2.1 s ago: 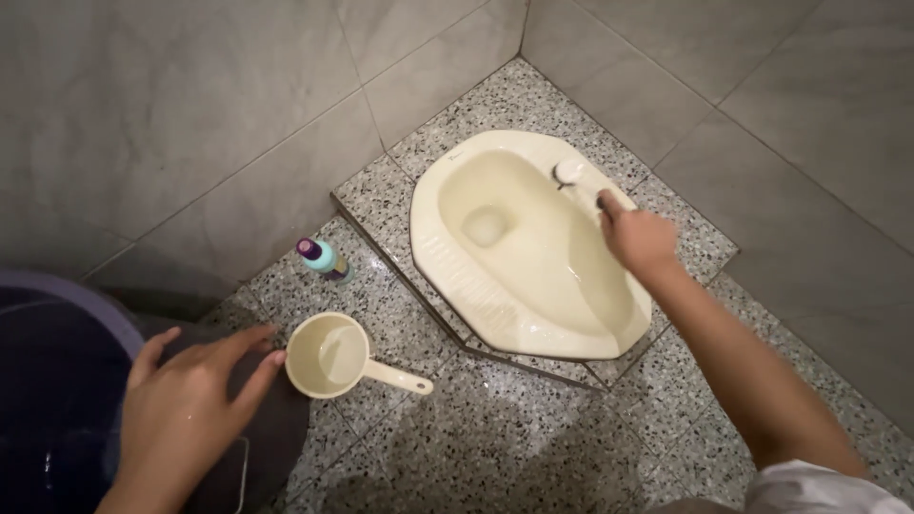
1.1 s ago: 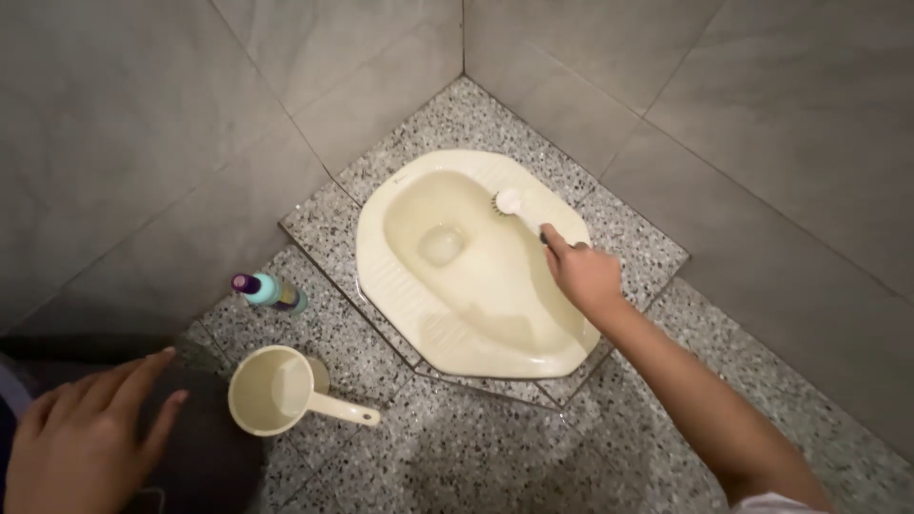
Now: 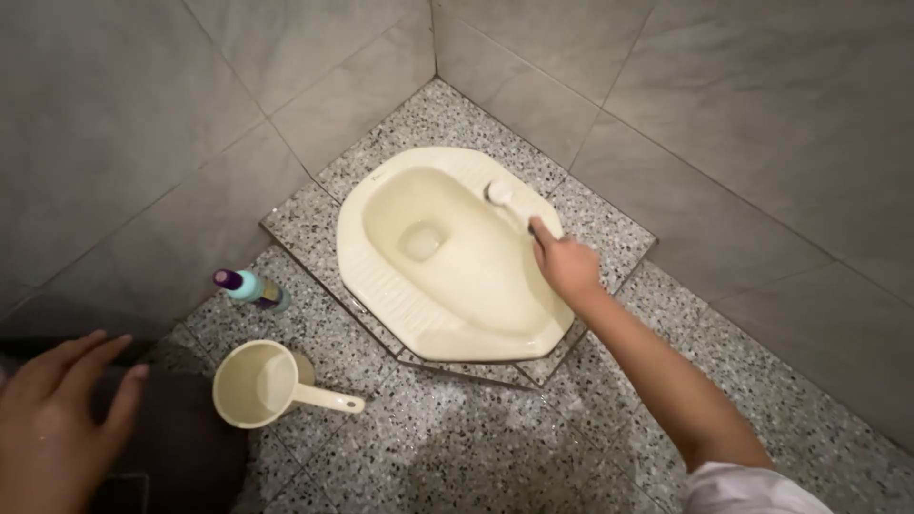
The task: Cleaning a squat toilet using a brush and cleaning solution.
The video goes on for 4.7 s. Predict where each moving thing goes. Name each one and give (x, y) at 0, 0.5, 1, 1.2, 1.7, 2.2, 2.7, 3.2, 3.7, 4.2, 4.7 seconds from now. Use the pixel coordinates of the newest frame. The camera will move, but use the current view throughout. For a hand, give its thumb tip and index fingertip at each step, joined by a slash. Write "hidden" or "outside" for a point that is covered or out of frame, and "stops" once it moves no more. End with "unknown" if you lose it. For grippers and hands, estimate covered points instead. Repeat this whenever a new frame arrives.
white scrub brush with dark grip: (520, 216) (543, 198) (546, 192) (529, 212) (545, 197) (550, 211) (562, 201) (562, 305) (544, 290) (519, 274) (483, 251)
left hand: (135, 366)/(117, 341) (148, 367)/(126, 350) (138, 374)/(116, 361) (131, 372)/(111, 360) (133, 376)/(112, 367) (150, 375)/(130, 361) (164, 375)/(145, 365) (166, 371)/(149, 363) (171, 369)/(159, 362) (177, 372)/(164, 362) (177, 381)/(154, 369)
right hand: (540, 241)/(538, 217) (550, 231)/(549, 209) (553, 227)/(556, 204) (545, 240)/(548, 216) (557, 230)/(562, 206) (567, 240)/(562, 217) (571, 222)/(572, 203) (569, 307)/(570, 297) (555, 284)/(555, 288) (533, 281)/(534, 276) (501, 257)/(500, 254)

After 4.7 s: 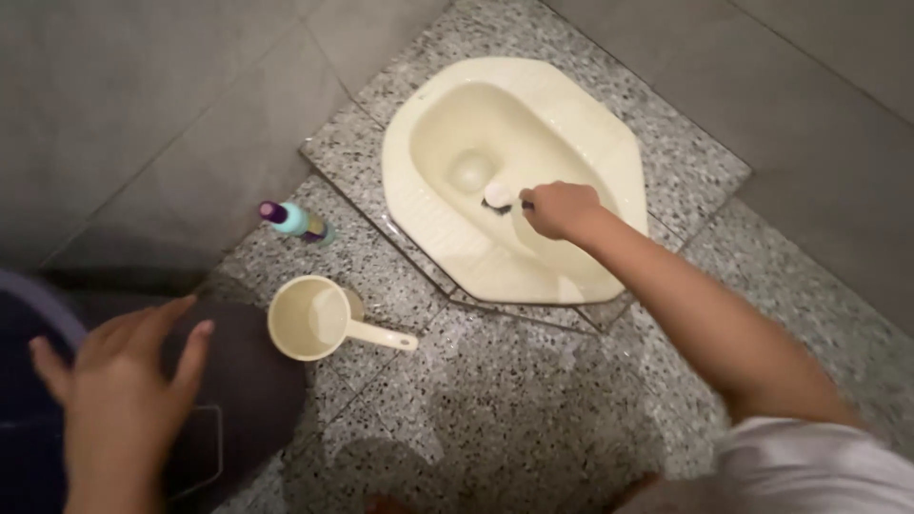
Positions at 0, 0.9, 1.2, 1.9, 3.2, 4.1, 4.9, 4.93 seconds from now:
white scrub brush with dark grip: (516, 200) (576, 238) (491, 200) (496, 274) (574, 291) (533, 278) (571, 293) (567, 292)
left hand: (198, 331)/(174, 318) (176, 338)/(152, 329) (179, 320)/(148, 319) (203, 320)/(170, 308) (213, 327)/(188, 313) (213, 324)/(192, 311) (214, 327)/(188, 328) (214, 327)/(187, 328)
right hand: (536, 207)/(534, 205) (588, 243)/(580, 227) (515, 218)/(510, 199) (536, 303)/(521, 276) (603, 308)/(588, 283) (563, 297)/(553, 272) (603, 327)/(581, 295) (603, 327)/(582, 297)

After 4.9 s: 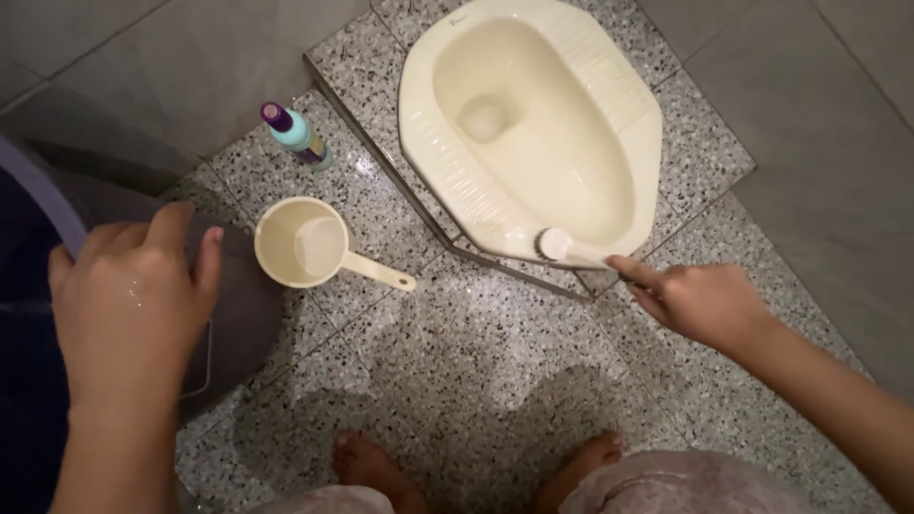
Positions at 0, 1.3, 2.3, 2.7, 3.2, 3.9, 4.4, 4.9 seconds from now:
white scrub brush with dark grip: (591, 256) (538, 217) (512, 176) (477, 157) (482, 157) (497, 167) (504, 177) (484, 199)
cream plastic water dipper with fruit print: (304, 243) (304, 243) (298, 141) (324, 150) (317, 133) (307, 143) (293, 144) (298, 150)
left hand: (213, 238)/(180, 234) (404, 289)/(401, 303) (358, 246)/(336, 239) (365, 248)/(346, 236) (362, 246)/(341, 231) (346, 252)/(325, 241) (338, 252)/(316, 242) (340, 254)/(318, 246)
right hand: (624, 296)/(604, 263) (567, 241)/(561, 220) (525, 197)/(517, 174) (505, 174)/(496, 149) (510, 180)/(499, 154) (520, 195)/(511, 166) (524, 212)/(517, 183) (514, 226)/(506, 196)

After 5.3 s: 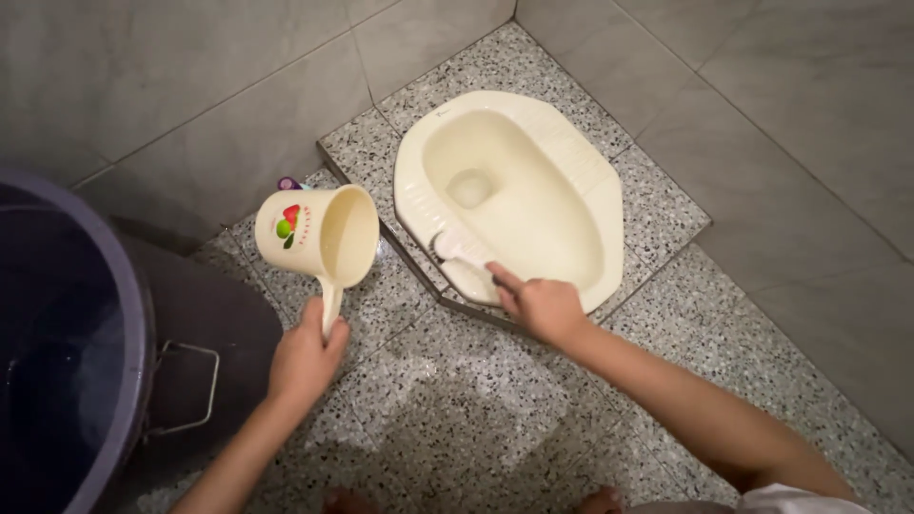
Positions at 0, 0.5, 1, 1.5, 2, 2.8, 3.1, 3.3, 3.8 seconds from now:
white scrub brush with dark grip: (476, 266) (494, 257) (472, 285) (504, 262) (469, 282) (508, 268) (506, 280) (524, 287) (500, 279)
cream plastic water dipper with fruit print: (318, 234) (320, 235) (324, 237) (327, 240) (328, 240) (326, 242) (345, 257) (335, 311) (311, 369)
left hand: (340, 319)/(322, 315) (341, 319)/(323, 315) (342, 322)/(324, 317) (343, 326)/(326, 319) (344, 328)/(327, 320) (340, 327)/(324, 323) (352, 341)/(339, 333) (342, 382)/(337, 383) (311, 436)/(315, 434)
right hand: (501, 288)/(494, 261) (511, 290)/(505, 265) (501, 303)/(494, 278) (519, 292)/(513, 270) (499, 307)/(490, 279) (526, 297)/(519, 272) (533, 319)/(524, 285) (551, 326)/(544, 290) (519, 320)/(535, 281)

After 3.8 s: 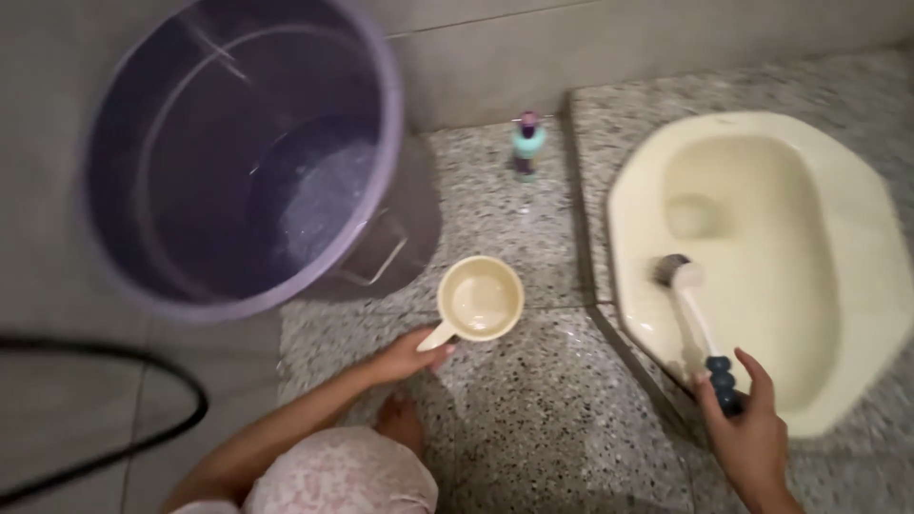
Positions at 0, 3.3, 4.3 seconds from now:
white scrub brush with dark grip: (703, 331) (846, 347) (842, 361)
cream plastic water dipper with fruit print: (478, 300) (543, 289) (575, 266)
right hand: (702, 382)/(742, 356) (816, 401)/(806, 409) (839, 412)/(855, 384)

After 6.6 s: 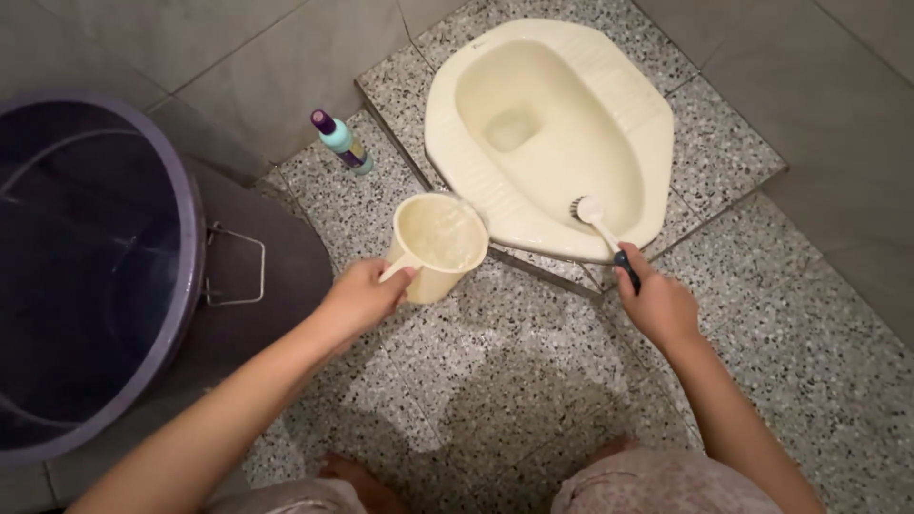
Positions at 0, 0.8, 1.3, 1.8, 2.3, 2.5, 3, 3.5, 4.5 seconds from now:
white scrub brush with dark grip: (608, 238) (579, 246) (569, 180) (594, 213) (596, 217) (578, 154) (560, 152) (484, 97) (471, 124)
cream plastic water dipper with fruit print: (438, 246) (435, 191) (410, 151) (435, 119) (508, 75) (510, 53) (422, 17) (363, 32) (356, 21)
left hand: (411, 270)/(404, 294) (418, 229)/(406, 237) (395, 195)/(378, 204) (433, 163)/(415, 162) (501, 128)/(483, 119) (501, 107)/(483, 101) (422, 66)/(404, 54) (361, 77)/(343, 71) (355, 83)/(338, 85)
right hand: (619, 274)/(625, 247) (602, 278)/(600, 250) (582, 199)/(578, 184) (602, 250)/(596, 218) (607, 261)/(597, 222) (593, 201)/(581, 165) (583, 188)/(565, 159) (486, 111)/(492, 93) (492, 123)/(486, 132)

